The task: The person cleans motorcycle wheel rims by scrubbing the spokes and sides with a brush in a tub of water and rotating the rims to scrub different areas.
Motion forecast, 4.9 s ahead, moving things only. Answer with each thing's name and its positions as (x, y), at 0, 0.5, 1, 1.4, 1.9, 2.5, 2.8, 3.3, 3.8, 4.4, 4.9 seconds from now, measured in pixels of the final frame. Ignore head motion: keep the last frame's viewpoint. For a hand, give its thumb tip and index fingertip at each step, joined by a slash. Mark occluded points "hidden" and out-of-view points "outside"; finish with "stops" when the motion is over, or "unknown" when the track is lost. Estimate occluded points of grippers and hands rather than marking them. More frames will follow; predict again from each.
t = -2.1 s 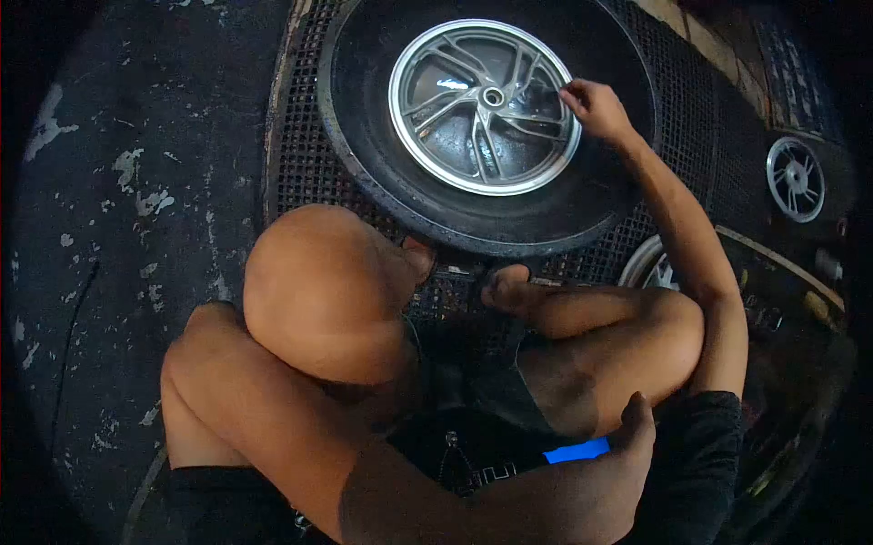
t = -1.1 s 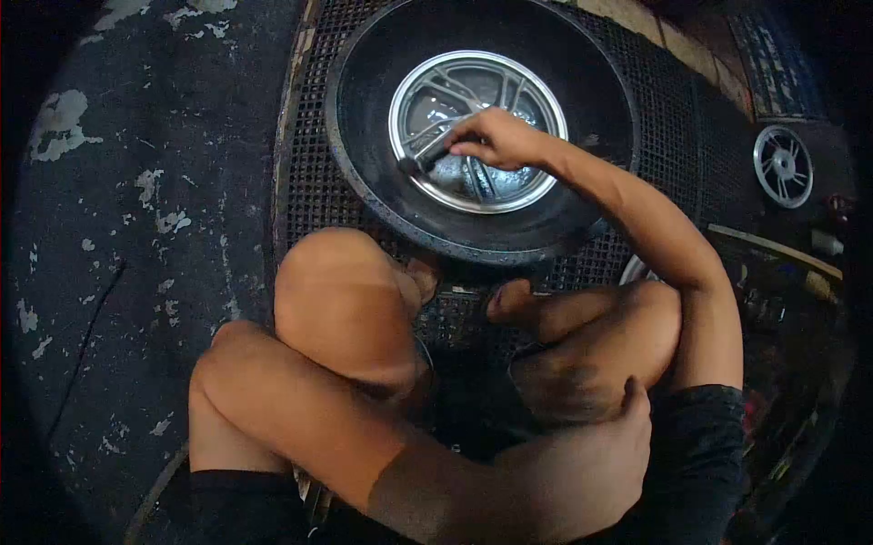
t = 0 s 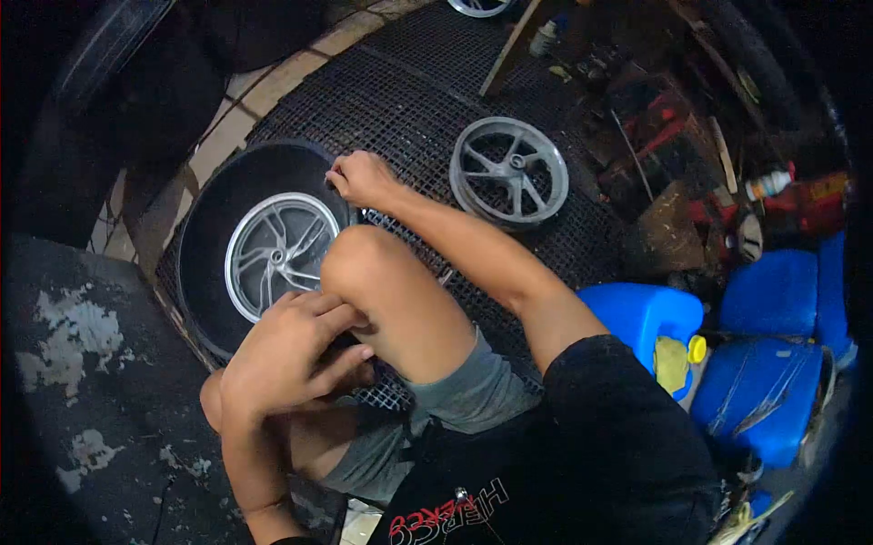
black-handled brush with reddish head: (331, 181) (453, 154) (534, 162) (531, 153) (538, 148) (533, 161) (530, 159) (530, 157) (540, 192) (534, 205) (532, 204)
left hand: (363, 357)/(359, 326) (271, 344)/(257, 310) (188, 390)/(202, 378) (199, 403)/(207, 376) (206, 391)/(207, 362) (204, 389)/(210, 364) (204, 390)/(211, 365) (202, 392)/(210, 368) (199, 397)/(209, 369) (197, 397)/(207, 368) (261, 354)/(275, 328)
right hand: (329, 177)/(336, 175) (485, 153)/(479, 158) (556, 155)/(558, 163) (540, 135)/(549, 140) (538, 144)/(553, 140) (546, 165)/(555, 167) (543, 156)/(552, 155) (533, 156)/(546, 145) (547, 205)/(553, 204) (529, 233)/(549, 219) (522, 293)/(538, 275)

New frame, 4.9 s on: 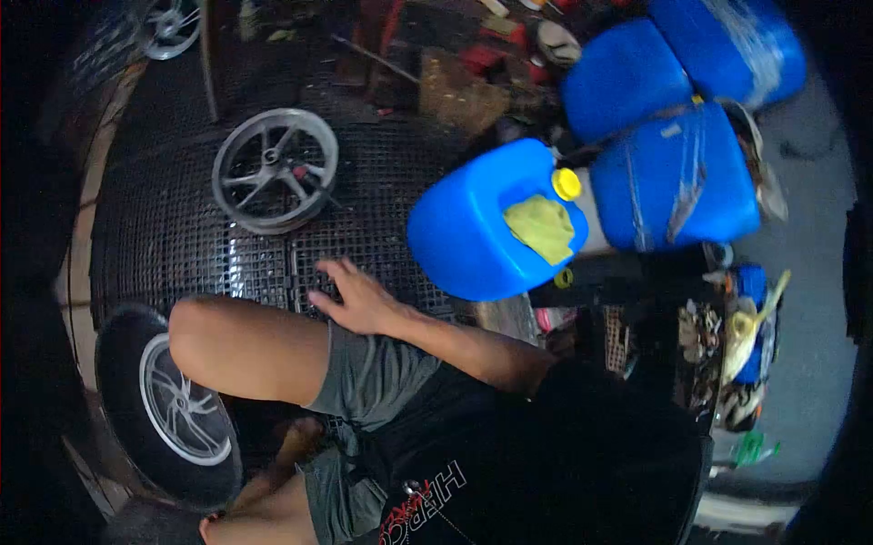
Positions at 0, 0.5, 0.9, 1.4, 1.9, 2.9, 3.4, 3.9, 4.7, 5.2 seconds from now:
left hand: (198, 510)/(194, 481) (185, 496)/(181, 481) (172, 454)/(159, 434) (209, 505)/(193, 503) outside (226, 514)/(229, 494) (194, 492)/(197, 469) (230, 492)/(239, 489) unknown
right hand: (316, 295)/(325, 262) (353, 386)/(370, 278) (337, 366)/(357, 288) (352, 403)/(349, 325) (359, 405)/(324, 338) (205, 415)/(150, 363) (198, 406)/(145, 362) (141, 378)/(115, 348) (48, 286)/(58, 289) unknown

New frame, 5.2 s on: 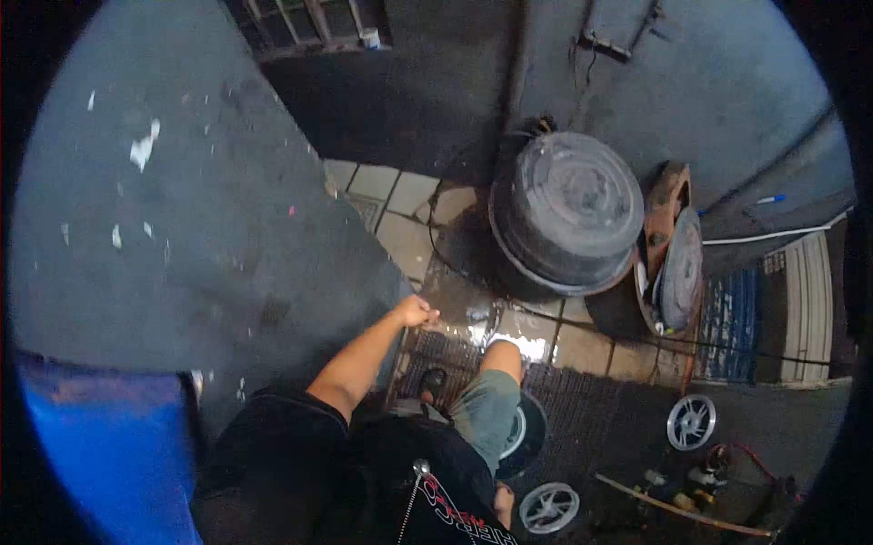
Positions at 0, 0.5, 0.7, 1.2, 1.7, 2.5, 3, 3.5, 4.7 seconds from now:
wooden stick tool with dark binding: hidden hidden hidden (311, 45) hidden hidden (603, 315) (545, 509) (411, 494)
left hand: (438, 315)/(428, 323) (416, 293)/(422, 295) (418, 229)/(419, 237) (340, 75)/(337, 77) (492, 31)/(492, 29) (493, 183)/(503, 182) (583, 297)/(574, 299) (552, 480)/(543, 473) (403, 488)/(385, 476)
right hand: (496, 482)/(494, 482) (537, 334)/(529, 339) (534, 282)/(528, 287) (532, 228)/(531, 237) (487, 221)/(489, 224) (467, 299)/(454, 305) (381, 407)/(371, 404) (365, 399)/(358, 388) outside

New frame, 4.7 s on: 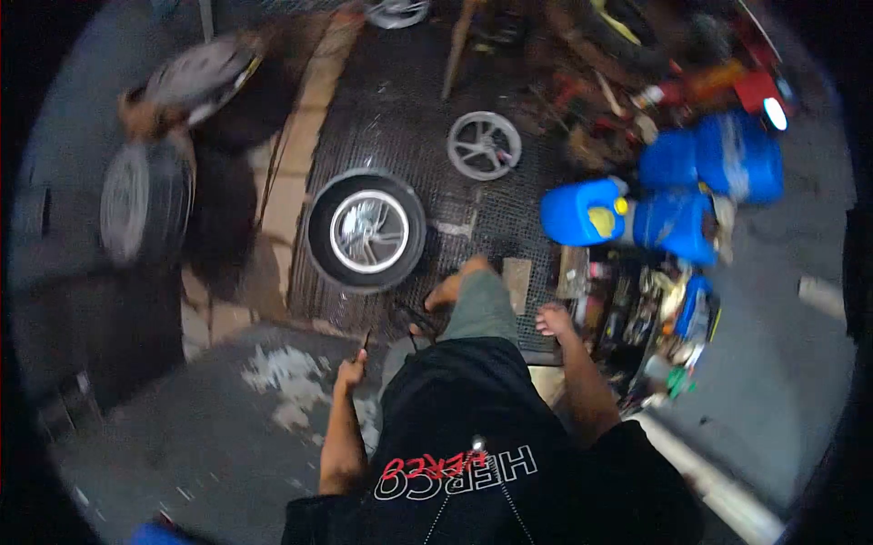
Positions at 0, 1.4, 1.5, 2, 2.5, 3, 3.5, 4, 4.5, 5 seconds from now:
wooden stick tool with dark binding: (364, 345) (387, 251) (386, 249) (389, 243) (396, 239) (393, 236) (394, 233) (382, 223) (360, 243) (345, 246)
left hand: (364, 352)/(361, 368) (386, 255)/(377, 264) (386, 256)/(378, 262) (386, 251)/(382, 250) (395, 247)/(390, 246) (388, 242)/(383, 236) (384, 242)/(380, 235) (371, 234)/(368, 229) (356, 248)/(356, 249) (342, 255)/(342, 253)
right hand: (535, 310)/(534, 313) (440, 211)/(439, 202) (441, 210)/(440, 201) (440, 208)/(439, 198) (440, 207)/(438, 196) (441, 204)/(440, 194) (444, 198)/(445, 188) (446, 193)/(447, 186) (443, 197)/(444, 189) (439, 200)/(439, 192)

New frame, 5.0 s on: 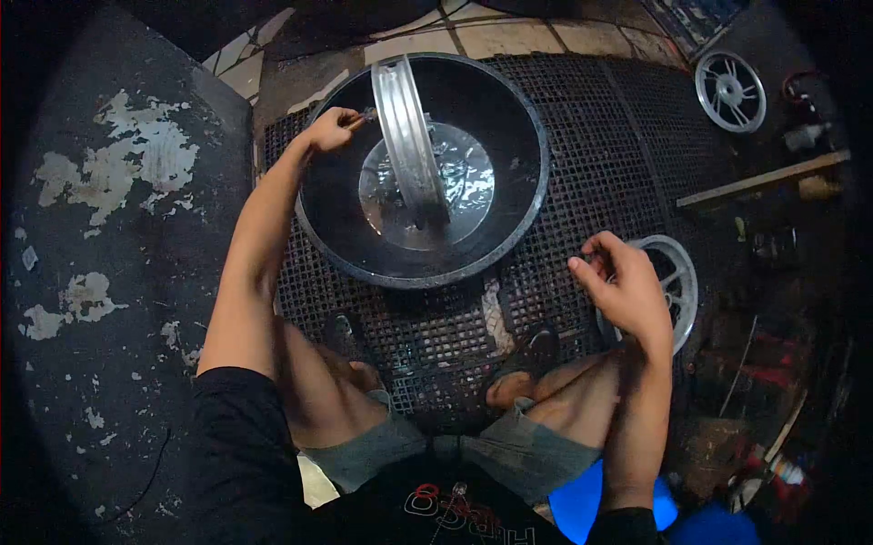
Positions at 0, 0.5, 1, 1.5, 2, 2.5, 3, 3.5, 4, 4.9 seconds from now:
silver split-spoke motorcycle wheel rim: (409, 144) (418, 147) (424, 147) (417, 151) (414, 170) (410, 178) (402, 189) (397, 188) (408, 191) (407, 191)
black-handled brush with reddish head: (649, 340) (649, 340) (649, 340) (649, 340) (649, 340) (649, 340) (649, 340) (649, 340) (652, 319) (653, 244)
wooden stick tool with dark binding: (360, 120) (367, 118) (369, 117) (366, 124) (356, 136) (352, 147) (348, 155) (333, 157) (344, 159) (343, 157)
large round black tub: (421, 170) (421, 170) (421, 170) (420, 177) (417, 210) (411, 216) stops
left hand: (347, 134)/(350, 131) (351, 136)/(357, 131) (353, 137)/(361, 129) (349, 143)/(349, 140) (348, 153)/(346, 153) (340, 160)/(340, 160) (331, 172)/(328, 168) (324, 168)/(324, 160) (337, 177)/(320, 163) (331, 171)/(326, 158)
right hand: (575, 264)/(592, 256) (437, 327)/(432, 306) (401, 316)/(405, 298) (420, 308)/(425, 305) (424, 359)/(431, 345) (408, 360)/(410, 357) (400, 362)/(408, 353) (627, 451)/(645, 439) (636, 357)/(659, 357) (684, 260)/(689, 253)

